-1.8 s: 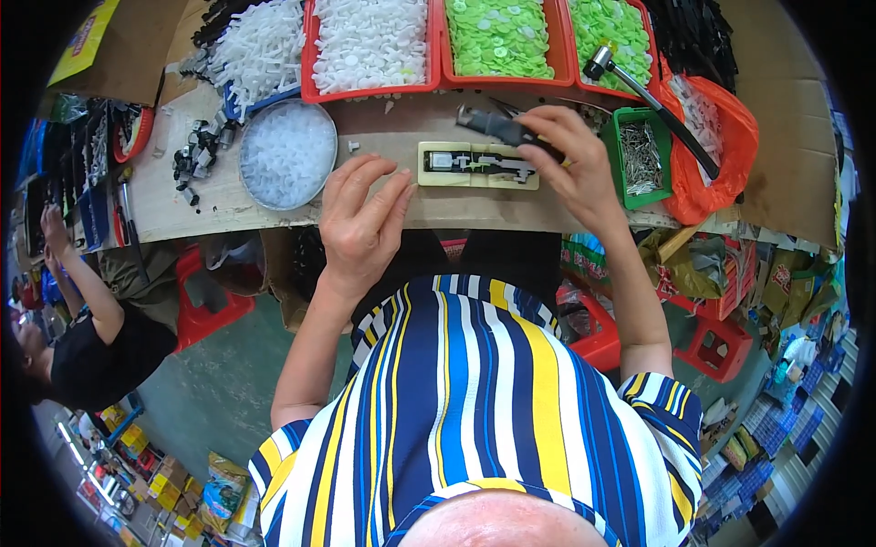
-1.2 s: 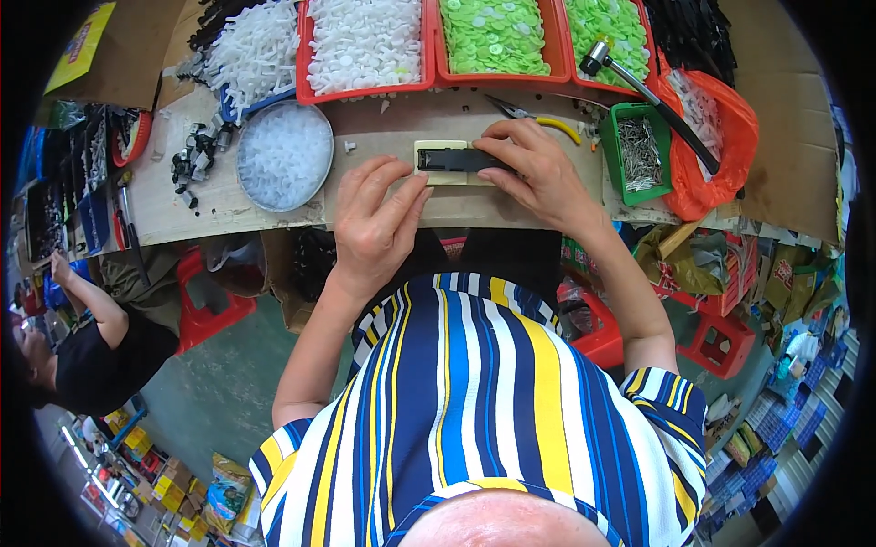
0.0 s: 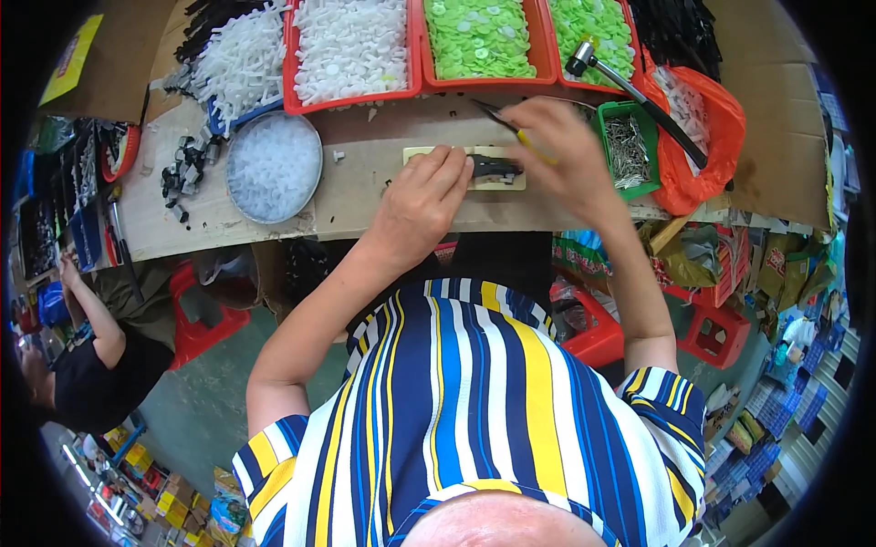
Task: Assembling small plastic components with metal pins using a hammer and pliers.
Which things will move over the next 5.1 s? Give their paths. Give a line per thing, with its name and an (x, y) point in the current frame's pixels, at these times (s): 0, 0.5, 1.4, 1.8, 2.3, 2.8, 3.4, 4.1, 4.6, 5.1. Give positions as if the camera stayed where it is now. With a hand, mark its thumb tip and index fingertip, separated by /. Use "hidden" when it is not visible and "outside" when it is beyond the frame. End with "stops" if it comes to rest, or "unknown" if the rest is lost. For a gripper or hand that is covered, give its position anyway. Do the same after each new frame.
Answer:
hammer with yellow tip and black handle: (641, 98) (649, 112) (566, 164) (521, 188) (556, 213) (590, 213) (642, 82) stops
yellow-handled pliers: (513, 129) (513, 129) (513, 129) (513, 129) (513, 129) (513, 129) (513, 129) (546, 149) (526, 201) (493, 234)
black plastic casing cover: (472, 165) (474, 164) (466, 160) (462, 161) (465, 164) (473, 163) (479, 163) (444, 154) (454, 184) (406, 268)
left hand: (458, 192)/(466, 163) (456, 191)/(461, 160) (467, 217)/(474, 180) (463, 222)/(472, 184) (442, 199)/(449, 175) (463, 194)/(472, 168) (464, 175)/(481, 147) (464, 161)/(457, 152) (471, 192)/(464, 196) (422, 241)/(434, 272)
right hand: (515, 146)/(518, 115) (621, 93)/(628, 83) (529, 171)/(529, 123) (491, 179)/(470, 142) (525, 201)/(518, 165) (565, 194)/(566, 166) (600, 79)/(602, 60) (555, 171)/(543, 160) (532, 217)/(531, 209) (513, 241)/(502, 231)

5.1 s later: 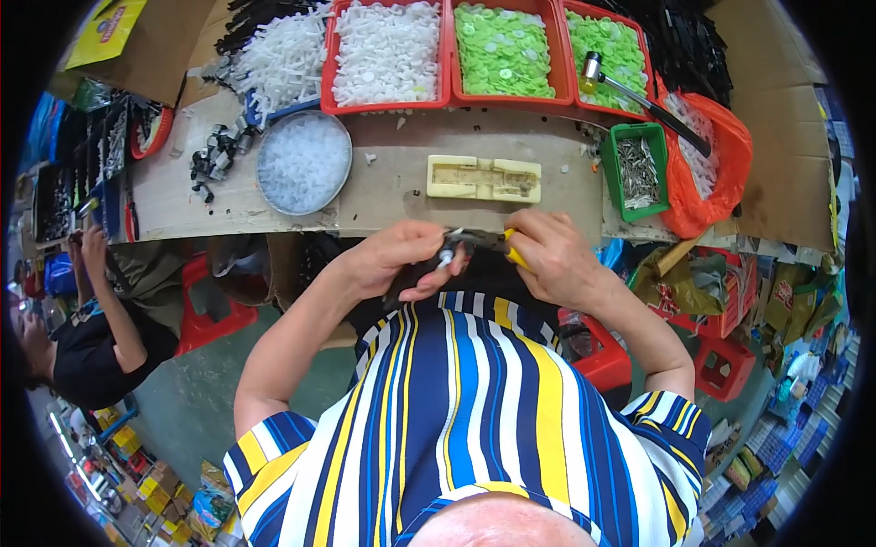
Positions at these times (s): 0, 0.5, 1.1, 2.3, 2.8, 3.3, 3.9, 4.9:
yellow-handled pliers: (505, 242) (544, 154) (543, 156) (541, 150) stops
bunch of black plastic casings: hidden hidden hidden outside outside (409, 34) (390, 43) (390, 43)
black plastic casing half: hidden hidden hidden hidden outside (475, 44) (503, 43) (474, 175)
left hand: (439, 241)/(448, 274) (373, 185)/(375, 178) outside outside (379, 8)/outside (354, 57)/(434, 37) (226, 197)/(219, 183) (219, 186)/(222, 165)
right hand: (524, 252)/(514, 241) (562, 179)/(560, 157) (553, 188)/(555, 160) (554, 185)/(555, 160) (555, 182)/(555, 159) (539, 120)/(541, 102) (524, 77)/(524, 68) (523, 188)/(515, 183)

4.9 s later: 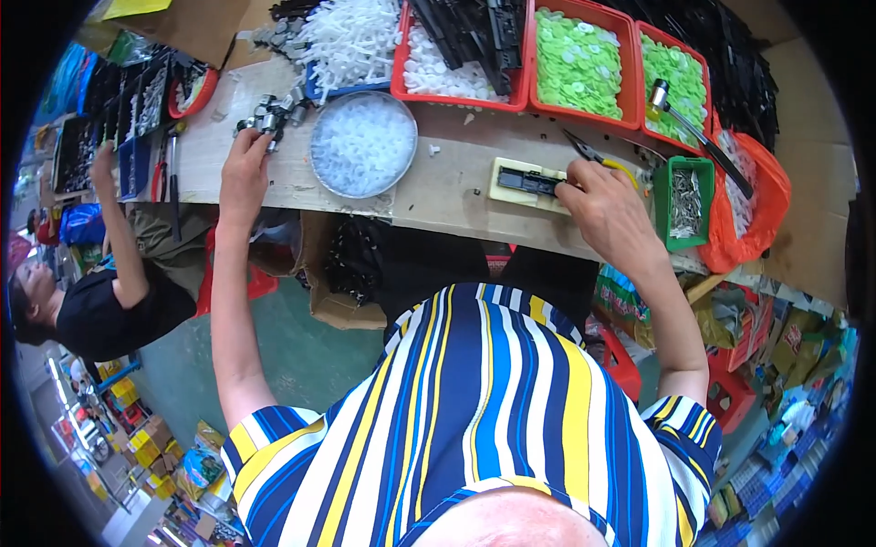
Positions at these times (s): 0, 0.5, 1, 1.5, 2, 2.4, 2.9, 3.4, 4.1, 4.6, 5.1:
black plastic casing half: (534, 183) (533, 182) (531, 185) (556, 190) (547, 184) (537, 184) (541, 186) stops
small silver metal block: hidden (272, 154) (419, 155) (528, 181) (520, 172) (517, 180) stops
left hand: (263, 156)/(268, 135) (269, 165)/(269, 145) (414, 177)/(411, 148) (515, 173)/(526, 142) (486, 164)/(489, 140) (492, 189)/(504, 172) (490, 194)/(508, 175) (489, 195)/(514, 175) (491, 192)/(506, 173) (453, 89)/(447, 81) (462, 80)/(459, 76)
right hand: (579, 204)/(572, 197) (570, 213)/(562, 201) (523, 207)/(526, 175) (533, 198)/(532, 155) (525, 189)/(531, 167) (521, 192)/(527, 174) (520, 193)/(526, 176) (522, 190)/(524, 171) (593, 181)/(599, 167) (675, 199)/(678, 195) (683, 191)/(685, 189)

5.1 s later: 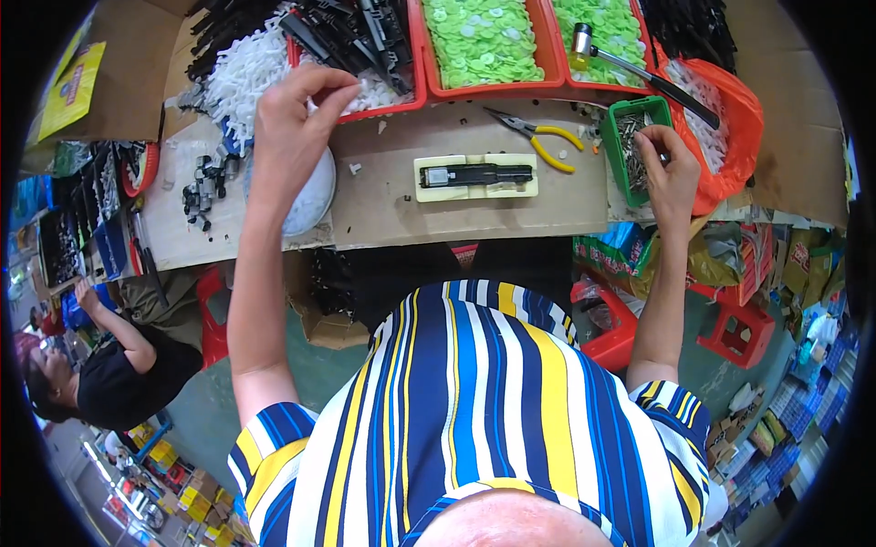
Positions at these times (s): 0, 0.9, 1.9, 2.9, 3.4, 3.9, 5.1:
small white plastic gear: (356, 85) (475, 164) (450, 174) stops
small metal pin: (638, 134) (483, 161) (456, 174) (459, 173) hidden hidden hidden
small metal pin: hidden hidden hidden hidden hidden (636, 127) (489, 150)
left hand: (353, 94)/(352, 90) (463, 167)/(474, 171) (446, 211)/(449, 180) (451, 207)/(455, 181) (457, 142)/(459, 128) (467, 49)/(458, 45) (473, 149)/(480, 143)
right hand: (636, 134)/(638, 132) (482, 168)/(490, 154) (466, 175)/(467, 163) (472, 175)/(470, 163) (635, 137)/(635, 126) (640, 132)/(640, 124) (492, 156)/(498, 144)

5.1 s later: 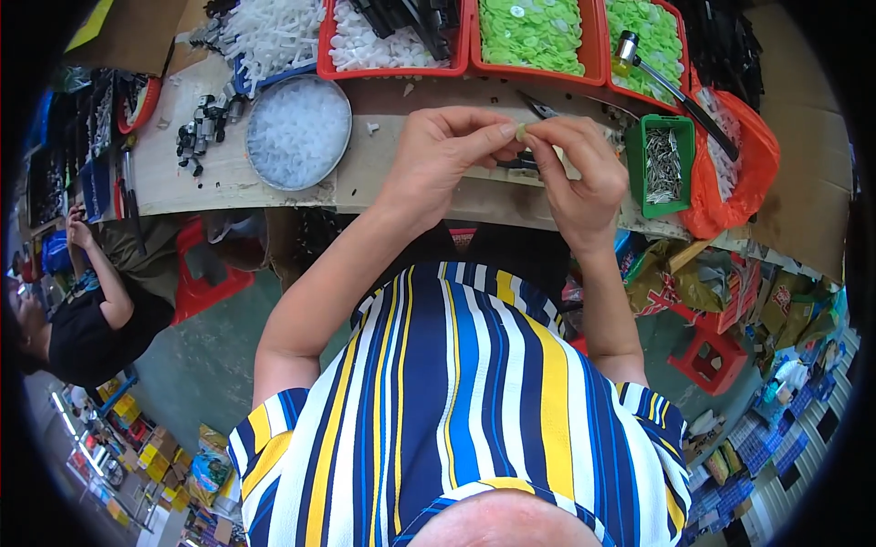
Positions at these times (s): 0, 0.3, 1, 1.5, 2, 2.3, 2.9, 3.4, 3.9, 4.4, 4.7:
small green plastic gear: (520, 133) (513, 139) (494, 153) stops
small metal pin: (526, 134) (517, 144) (499, 155) hidden hidden hidden hidden hidden hidden hidden hidden
small green plastic gear: hidden hidden hidden hidden hidden hidden (621, 17) (588, 111) (580, 117) (565, 134) (548, 142)
small metal pin: hidden hidden hidden hidden hidden hidden (656, 153) (597, 119) (585, 122) (569, 136) (553, 146)
left hand: (510, 130)/(516, 126) (498, 138)/(506, 134) (472, 180)/(482, 162) (477, 188)/(487, 164) (517, 139)/(526, 123) (599, 22)/(600, 15) (619, 24)/(619, 16) (581, 116)/(584, 100) (567, 122)/(572, 111) (554, 141)/(559, 128) (547, 162)/(549, 132)
right hand: (527, 141)/(536, 130) (520, 152)/(530, 141) (508, 163)/(511, 155) (505, 172)/(502, 157) (639, 160)/(650, 145) (649, 166)/(652, 156) (656, 159)/(659, 156) (601, 129)/(608, 118) (588, 133)/(596, 123) (573, 137)/(576, 123) (555, 151)/(557, 136)

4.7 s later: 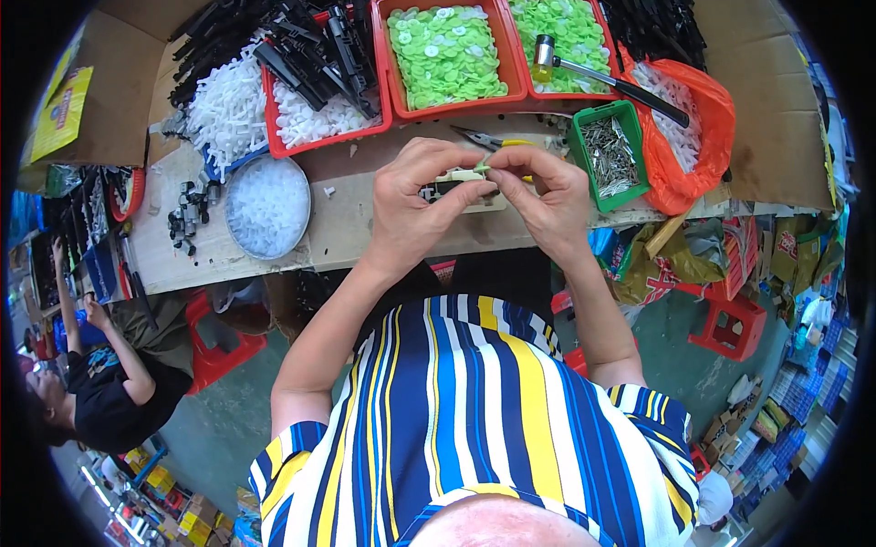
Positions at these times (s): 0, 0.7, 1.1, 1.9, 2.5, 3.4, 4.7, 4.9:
small green plastic gear: (482, 168) (458, 186) (448, 185) (447, 190) stops
small metal pin: (487, 171) (462, 188) (452, 188) hidden hidden hidden hidden hidden
thin white plastic lever: hidden hidden hidden hidden hidden hidden (272, 195) (371, 175)
white plastic piece: hidden hidden hidden hidden hidden hidden (550, 143) (493, 175)
left hand: (483, 188)/(477, 160) (459, 202)/(451, 180) (445, 205)/(438, 179) (437, 223)/(445, 200) (440, 223)/(446, 200) (304, 133)/(297, 123) (272, 203)/(266, 190) (349, 190)/(349, 167)
right hand: (491, 175)/(489, 160) (473, 196)/(471, 185) (465, 192)/(465, 184) (465, 197)/(457, 183) (521, 173)/(507, 157) (683, 146)/(688, 140) (559, 158)/(559, 139) (502, 187)/(500, 168)

